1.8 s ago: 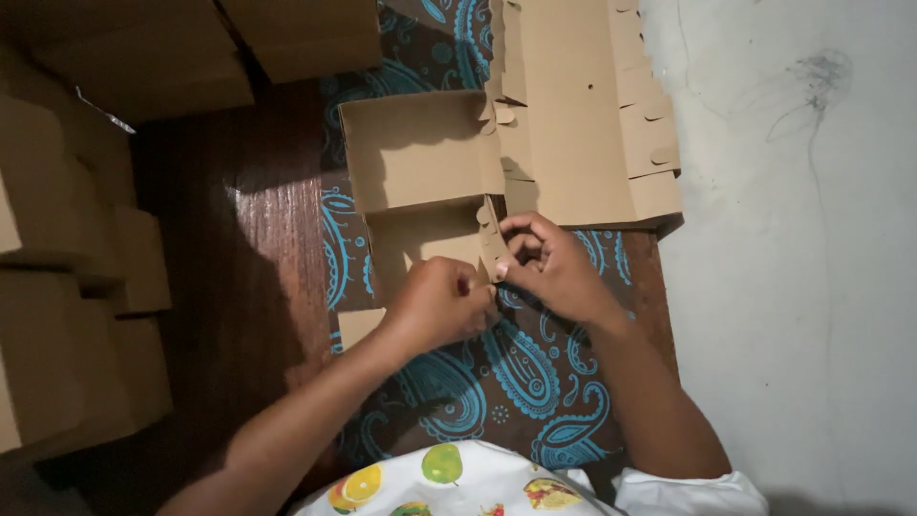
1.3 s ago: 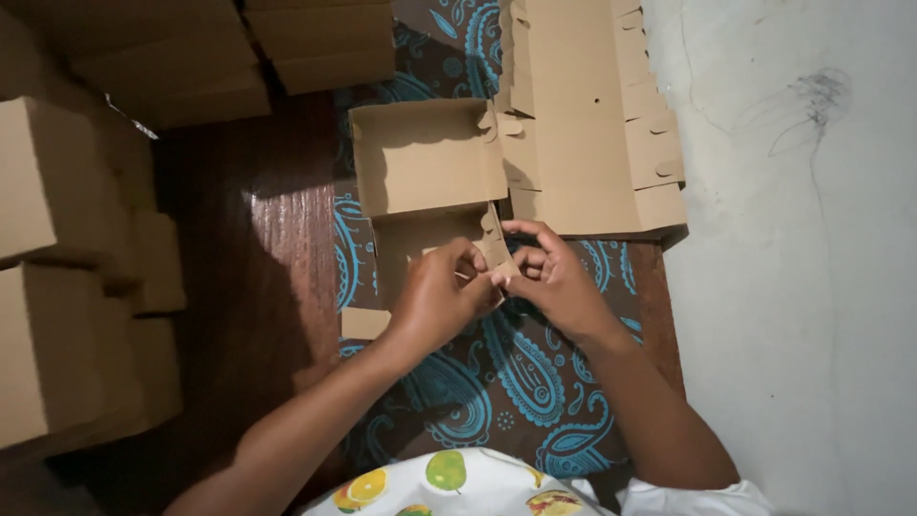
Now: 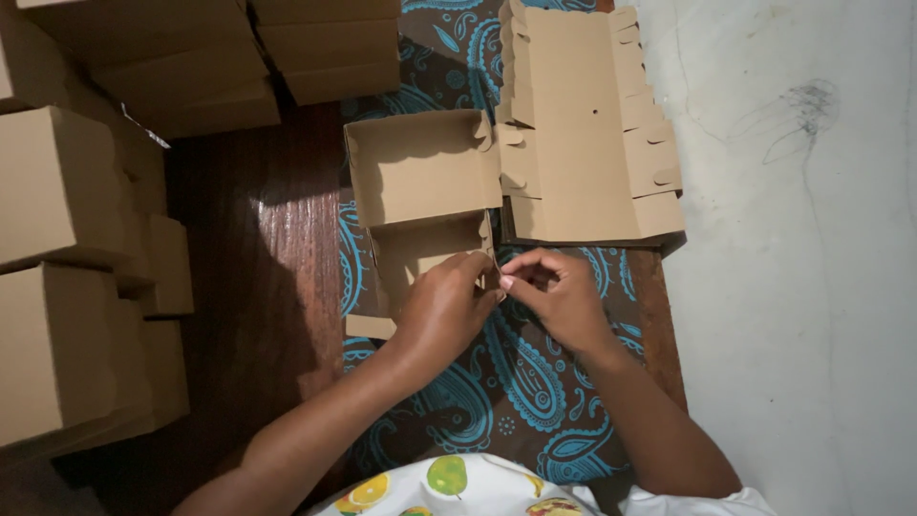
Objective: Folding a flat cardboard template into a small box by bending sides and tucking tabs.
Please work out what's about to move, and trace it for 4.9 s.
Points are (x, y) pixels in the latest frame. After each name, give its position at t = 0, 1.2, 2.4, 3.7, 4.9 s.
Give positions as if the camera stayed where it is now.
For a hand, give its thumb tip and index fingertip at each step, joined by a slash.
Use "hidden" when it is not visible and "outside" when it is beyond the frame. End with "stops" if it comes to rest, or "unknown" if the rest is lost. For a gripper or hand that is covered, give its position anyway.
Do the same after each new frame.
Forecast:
left hand: (496, 297)/(489, 280) (396, 283)/(351, 298) (382, 306)/(376, 306) (395, 294)/(391, 294) (392, 293)/(392, 294)
right hand: (498, 281)/(502, 266) (502, 277)/(504, 284) (381, 345)/(378, 330) (417, 297)/(398, 273) (411, 314)/(405, 284)

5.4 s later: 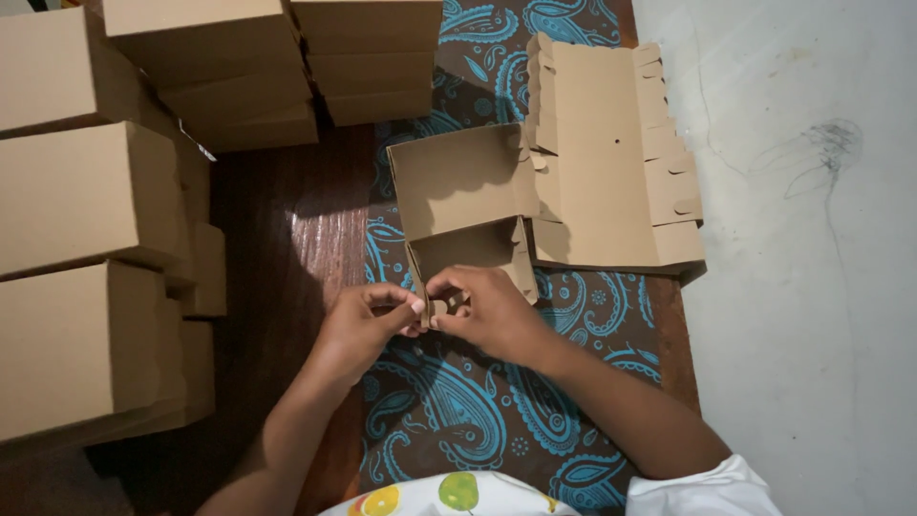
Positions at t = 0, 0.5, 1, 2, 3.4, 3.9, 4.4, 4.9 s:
small brown cardboard box: (463, 222) (463, 222) (465, 231) (445, 212) (452, 232) stops
left hand: (424, 306)/(423, 304) (420, 309)/(416, 314) (411, 316)/(394, 328) (413, 254)/(379, 215) (409, 272)/(407, 200) (437, 293)/(408, 190) (424, 305)/(411, 200) (439, 294)/(392, 195)
right hand: (434, 322)/(426, 295) (431, 313)/(422, 291) (431, 325)/(417, 299) (507, 215)/(512, 153) (518, 236)/(504, 218) (514, 234)/(503, 224) (514, 243)/(498, 232) (468, 271)/(479, 220)

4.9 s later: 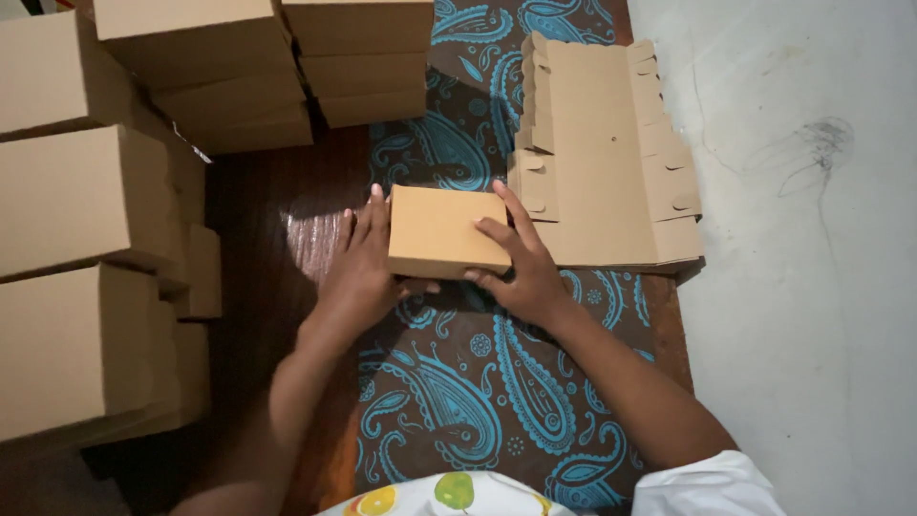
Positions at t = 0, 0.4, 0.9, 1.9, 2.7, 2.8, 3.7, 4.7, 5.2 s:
small brown cardboard box: (449, 232) (455, 233) (448, 234) (436, 212) stops
left hand: (435, 295)/(387, 198) (439, 296)/(392, 206) (441, 289)/(384, 204) (394, 255)/(378, 210) (419, 266)/(356, 176) (418, 262)/(361, 175) (430, 270)/(395, 190) (443, 297)/(398, 189) (449, 282)/(385, 184)
right hand: (464, 273)/(474, 222) (478, 261)/(487, 220) (471, 276)/(476, 232) (467, 275)/(467, 231) (468, 277)/(462, 237) (468, 273)/(461, 238) (476, 258)/(453, 237) (455, 259)/(451, 238) (478, 267)/(451, 235)

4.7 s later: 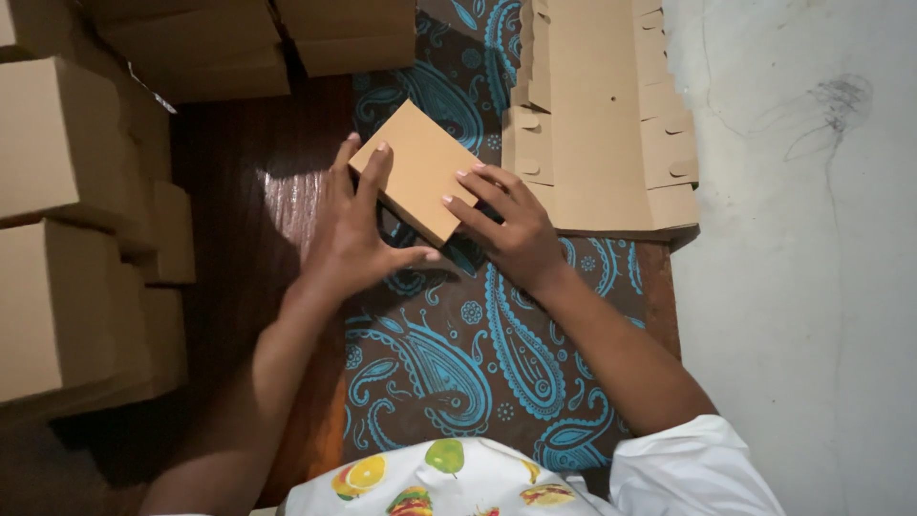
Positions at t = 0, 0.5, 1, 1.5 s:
small brown cardboard box: (417, 172) (421, 172) (418, 187) (443, 147)
left hand: (434, 264)/(385, 146) (440, 247)/(372, 140) (371, 190)/(351, 142) (325, 176)/(349, 138)
right hand: (447, 223)/(443, 200) (471, 232)/(443, 197) (440, 252)/(460, 191) (489, 231)/(514, 136)

